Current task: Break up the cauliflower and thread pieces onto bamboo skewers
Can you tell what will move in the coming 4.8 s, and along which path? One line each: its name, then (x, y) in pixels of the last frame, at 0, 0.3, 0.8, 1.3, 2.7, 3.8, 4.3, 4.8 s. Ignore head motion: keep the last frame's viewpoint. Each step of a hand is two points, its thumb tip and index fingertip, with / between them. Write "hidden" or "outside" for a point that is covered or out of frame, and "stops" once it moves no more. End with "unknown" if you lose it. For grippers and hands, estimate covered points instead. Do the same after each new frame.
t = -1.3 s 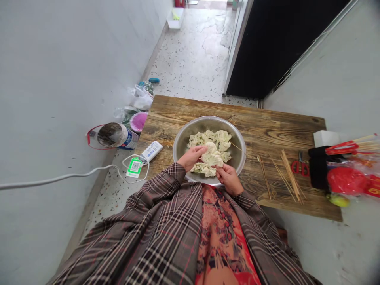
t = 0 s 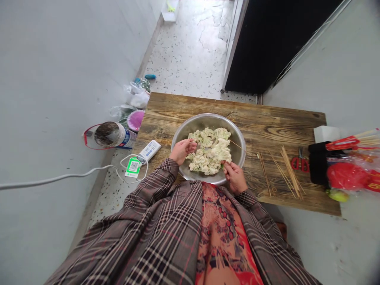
bamboo skewer with cauliflower: (222, 158) (228, 157) (223, 160) (218, 159) (214, 164) stops
cauliflower floret: (221, 146) (228, 144) (222, 147) (215, 146) (209, 151) stops
small cauliflower floret: hidden hidden hidden (192, 144) (197, 144) (197, 145) (200, 146) (199, 148)
left hand: (191, 139)/(194, 141) (190, 147)/(191, 147) (193, 155)/(194, 157) (195, 145)/(193, 142) (200, 146)/(197, 144) (200, 147)/(196, 145) (201, 150)/(198, 147) (199, 152)/(201, 149)
right hand: (225, 163)/(222, 162) (230, 161)/(228, 161) (225, 164)/(222, 166) (221, 164)/(218, 168) (218, 169)/(220, 179) stops

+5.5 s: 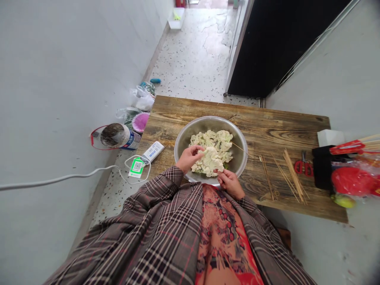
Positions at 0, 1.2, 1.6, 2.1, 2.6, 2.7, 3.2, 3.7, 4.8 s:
bamboo skewer with cauliflower: (214, 167) (213, 166) (213, 166) (228, 153) (228, 137) (229, 136) (230, 139) stops
bamboo skewer: (268, 177) (268, 177) (268, 177) (268, 177) (268, 177) (268, 177) (269, 173) (269, 170) (240, 152)
cauliflower floret: (211, 156) (211, 157) (211, 157) (226, 143) (224, 134) stops
small cauliflower floret: (204, 151) (209, 150) (210, 149) (225, 135) (220, 129) stops
left hand: (204, 153)/(204, 151) (211, 150)/(212, 152) (212, 151)/(212, 152) (201, 144)/(201, 143) (197, 149)/(197, 151) (197, 150)/(197, 151) (198, 149)/(199, 151) (201, 149)/(201, 151) (199, 161)/(200, 159)
right hand: (218, 171)/(214, 173) (218, 172)/(213, 174) (217, 171)/(213, 173) (231, 158)/(226, 161) (232, 139)/(230, 142) (233, 140)/(232, 141) (239, 146)/(236, 142) (268, 169)/(268, 167) (245, 156)/(241, 154)

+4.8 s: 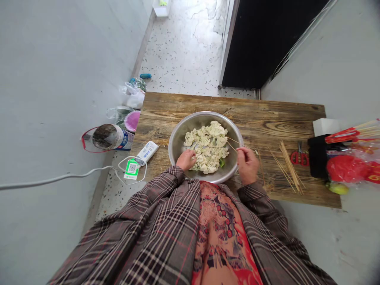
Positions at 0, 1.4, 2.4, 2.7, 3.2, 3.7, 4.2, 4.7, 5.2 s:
bamboo skewer: (235, 150) (207, 159) (203, 162) (203, 161) (204, 162) (203, 162) (204, 162) (205, 163) (207, 160)
left hand: (195, 160)/(196, 158) (198, 148)/(202, 144) (197, 150)/(194, 151) (197, 149)/(194, 150) (198, 150)/(196, 151) (197, 150)/(196, 151) (199, 151)/(198, 154) (199, 151)/(198, 156) (204, 157)/(201, 162)
right hand: (240, 153)/(237, 150) (213, 166)/(208, 160) (212, 170)/(206, 163) (211, 170)/(206, 162) (212, 170)/(205, 163) (211, 169)/(206, 163) (211, 169)/(206, 165) (210, 169)/(205, 164) (208, 164)/(203, 162)

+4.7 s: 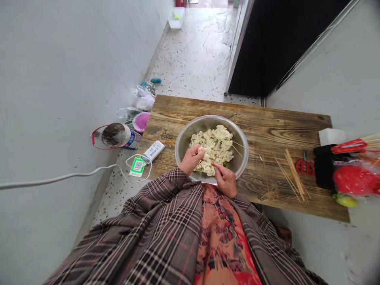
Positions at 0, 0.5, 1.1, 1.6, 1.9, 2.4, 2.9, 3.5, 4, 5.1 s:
bamboo skewer: (211, 162) (213, 160) (209, 166) (213, 161) (225, 158) (220, 164) (222, 163) (217, 164) stops
cauliflower floret: (202, 151) (207, 157) (204, 159) (210, 159) (222, 156) (216, 161) (219, 161) (213, 162) stops
cauliflower floret: hidden hidden hidden hidden hidden hidden (198, 155) (205, 144) (206, 145) (208, 144)
left hand: (206, 151)/(204, 155) (210, 157)/(207, 162) (209, 156)/(206, 161) (214, 157)/(212, 161) (203, 157)/(202, 157) (205, 163)/(207, 164) (199, 158)/(201, 157) (204, 148)/(201, 143) (206, 149)/(204, 143) (205, 146)/(202, 146)
right hand: (215, 169)/(211, 164) (214, 164)/(209, 162) (213, 168)/(208, 169) (215, 163)/(211, 166) (226, 160)/(223, 164) (222, 165)/(220, 169) (224, 165)/(221, 169) (221, 169)/(218, 170) stops

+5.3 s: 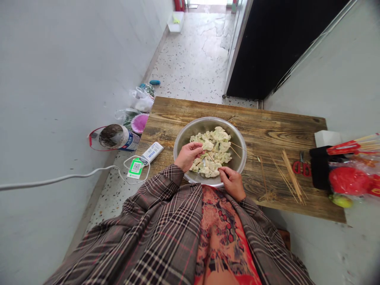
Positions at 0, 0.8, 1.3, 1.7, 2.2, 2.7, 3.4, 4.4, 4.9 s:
bamboo skewer: (215, 165) (214, 164) (215, 163) (215, 161) (214, 164) (217, 163) (230, 159) (226, 161) (218, 165)
cauliflower floret: (211, 164) (211, 163) (212, 162) (213, 160) (212, 161) (214, 160) (228, 157) (223, 159) (215, 162)
cauliflower floret: (208, 146) (207, 147) (207, 149) (213, 152) (211, 152) (215, 152) (231, 151) (226, 153) (217, 157)
left hand: (205, 149)/(203, 147) (205, 150)/(203, 151) (206, 153)/(204, 159) (211, 154)/(210, 156) (210, 152)/(210, 157) (215, 152)/(213, 159) (202, 149)/(204, 150) (203, 152)/(202, 152) (202, 146)/(204, 143)
right hand: (220, 171)/(216, 172) (218, 170)/(215, 170) (219, 170)/(215, 171) (217, 164)/(213, 168) (216, 169)/(212, 167) (218, 167)/(214, 164) (231, 162)/(228, 159) (227, 165)/(224, 164) (220, 170)/(217, 168)

